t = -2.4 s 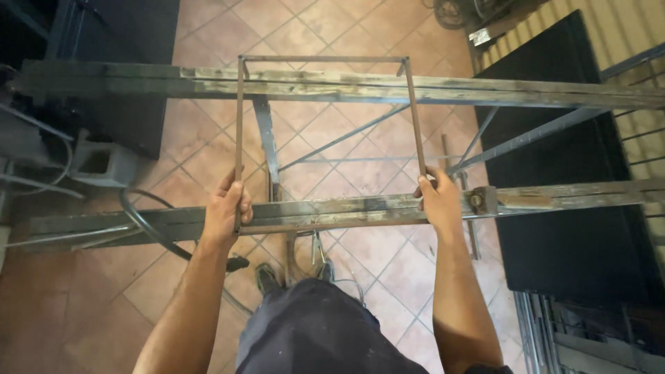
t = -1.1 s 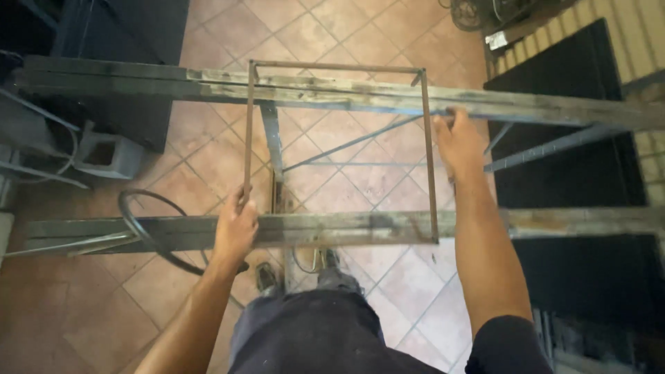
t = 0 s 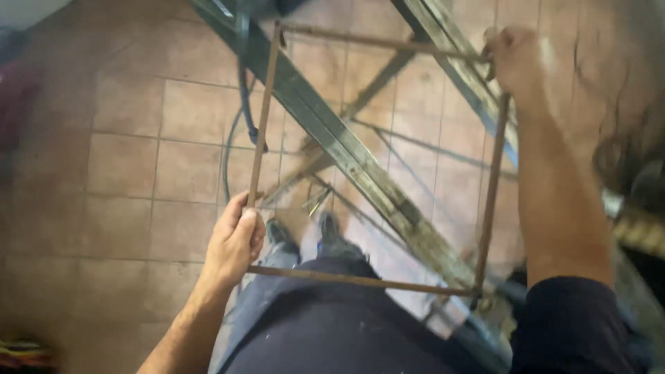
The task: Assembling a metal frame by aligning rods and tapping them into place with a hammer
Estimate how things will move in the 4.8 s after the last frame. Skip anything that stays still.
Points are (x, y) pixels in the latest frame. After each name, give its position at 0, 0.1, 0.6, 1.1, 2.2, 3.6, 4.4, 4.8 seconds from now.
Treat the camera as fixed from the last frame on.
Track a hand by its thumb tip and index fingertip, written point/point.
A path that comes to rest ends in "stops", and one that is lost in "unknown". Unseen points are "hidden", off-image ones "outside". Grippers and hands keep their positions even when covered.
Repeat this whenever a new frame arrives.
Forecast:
rusty rectangular metal frame with short legs: (376, 161) (371, 165) (373, 170) (371, 166) (466, 142) (459, 136) (450, 135) (447, 136)
left hand: (252, 206)/(263, 192) (256, 217)/(265, 203) (278, 232)/(278, 215) (277, 230)/(277, 215) (362, 107)/(361, 90) (330, 92)/(340, 100) (320, 132)/(327, 124) (320, 128)/(331, 124)
right hand: (489, 33)/(488, 56) (473, 42)/(471, 62) (459, 48)/(450, 63) (456, 46)/(452, 63) (536, 202)/(532, 195) (523, 227)/(520, 221) (481, 252)/(495, 244) (476, 250)/(493, 244)

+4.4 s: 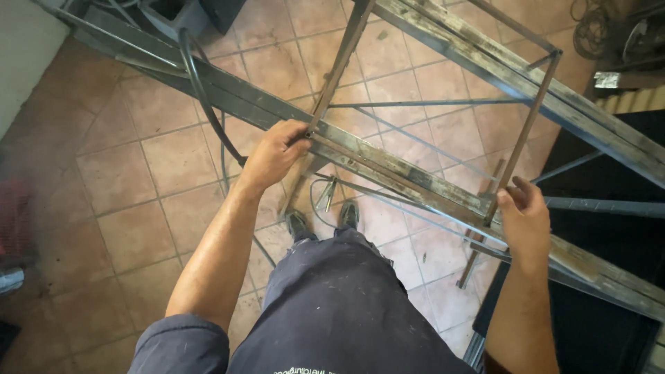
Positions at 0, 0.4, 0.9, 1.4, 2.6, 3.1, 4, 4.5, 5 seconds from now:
rusty rectangular metal frame with short legs: (431, 96) (429, 98) (443, 84) (439, 96) (452, 75) (436, 80) stops
left hand: (309, 142)/(313, 132) (308, 139)/(316, 130) (310, 140)/(314, 127) (301, 149)/(302, 136) (307, 140)/(306, 124) (319, 139)/(319, 133) (318, 130)/(320, 138) stops
right hand: (502, 192)/(513, 180) (497, 193)/(510, 182) (511, 184)/(506, 184) (556, 176)/(554, 176) (504, 176)/(506, 167) (353, 149)/(361, 142) (349, 149)/(361, 148) stops

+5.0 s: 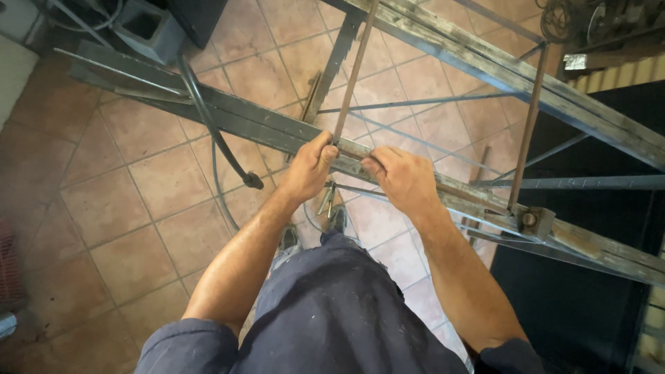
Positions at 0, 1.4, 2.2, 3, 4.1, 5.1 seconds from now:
rusty rectangular metal frame with short legs: (445, 96) (450, 88) (443, 99) (411, 117) (364, 164) (436, 107)
left hand: (333, 148)/(334, 156) (356, 118)/(336, 125) (350, 121)/(339, 131) (314, 173)/(315, 190) (298, 260)/(306, 263) (320, 130)/(327, 140)
right hand: (364, 162)/(374, 161) (510, 65)/(554, 21) (523, 61)/(540, 33) (485, 36)/(492, 35) (390, 42)/(395, 42) (516, 122)/(511, 108)

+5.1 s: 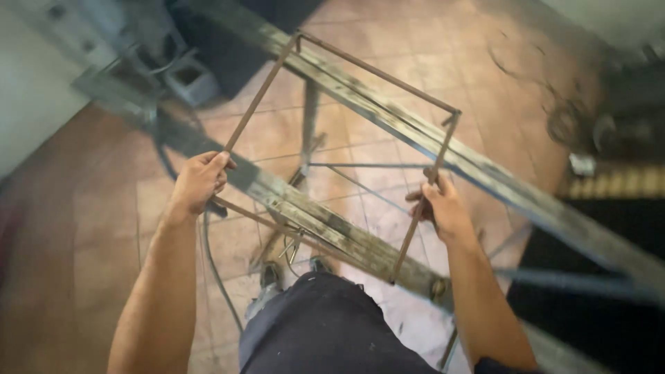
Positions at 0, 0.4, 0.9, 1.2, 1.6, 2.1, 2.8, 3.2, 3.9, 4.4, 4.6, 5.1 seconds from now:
rusty rectangular metal frame with short legs: (340, 156) (353, 154) (346, 162) (344, 150) (354, 125) (360, 120) (336, 152) (350, 159) (259, 186) (293, 207) (289, 202) (281, 197)
left hand: (225, 156)/(232, 165) (250, 152)/(254, 162) (233, 187)/(240, 146) (224, 151)/(229, 145) (221, 114)/(236, 122) (226, 104)/(235, 134) (215, 131)/(235, 133) (240, 153)/(246, 157) (160, 279)/(165, 268) (218, 314)/(221, 308) (206, 306)/(212, 305) (194, 291)/(202, 300)
right hand: (423, 184)/(425, 172) (420, 203)/(438, 199) (393, 272)/(398, 266) (432, 275)/(439, 266) (470, 254)/(469, 248) (494, 246)/(464, 244) (432, 275)/(417, 280) (437, 240)/(430, 239) (385, 176)/(378, 169) (349, 91)/(346, 96) (340, 85)/(342, 96) (327, 86)/(332, 99)

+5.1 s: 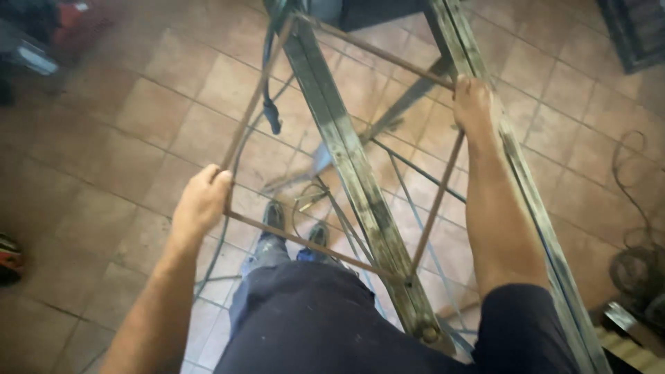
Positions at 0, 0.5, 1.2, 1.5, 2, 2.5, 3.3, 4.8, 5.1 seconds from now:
rusty rectangular metal frame with short legs: (350, 151) (351, 154) (428, 177) (459, 168) (479, 169) (536, 164) (529, 157) (559, 161) (554, 152)
left hand: (225, 178)/(226, 191) (232, 173)/(234, 187) (291, 114)/(289, 133) (345, 93)/(339, 106) (356, 97)/(369, 68) (491, 178)/(495, 188) (492, 192)/(469, 199) (474, 116)/(467, 67) (478, 111)/(461, 68)
right hand: (467, 76)/(458, 93) (462, 78)/(452, 100) (493, 314)/(459, 269) (427, 329)/(418, 304) (482, 349)/(460, 323) (481, 305)/(491, 285) (544, 276)/(529, 259) (571, 333)/(575, 336) (560, 340)/(579, 338)

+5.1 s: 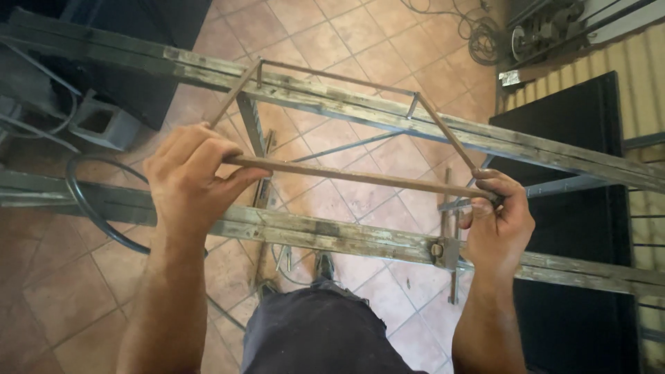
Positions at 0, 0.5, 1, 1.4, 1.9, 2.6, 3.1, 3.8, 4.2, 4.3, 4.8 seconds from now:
rusty rectangular metal frame with short legs: (345, 127) (340, 135) (391, 177) (389, 174) (343, 198) (310, 207) (253, 244) (306, 238) (288, 237) stops
left hand: (276, 172)/(236, 157) (260, 189)/(222, 177) (271, 221)/(238, 212) (262, 233)/(238, 221) (260, 300)/(234, 283) (141, 142)/(142, 128) (84, 220)/(90, 211) outside/(272, 373) (251, 361)/(253, 362) (248, 359)/(251, 360) (244, 363)/(252, 357)
right hand: (478, 198)/(483, 188) (474, 200)/(480, 187) (558, 241)/(574, 226) (568, 254)/(572, 220) (476, 254)/(458, 233) (436, 271)/(428, 226) (392, 234)/(395, 224) (285, 126)/(301, 120) (264, 136)/(279, 129) stops

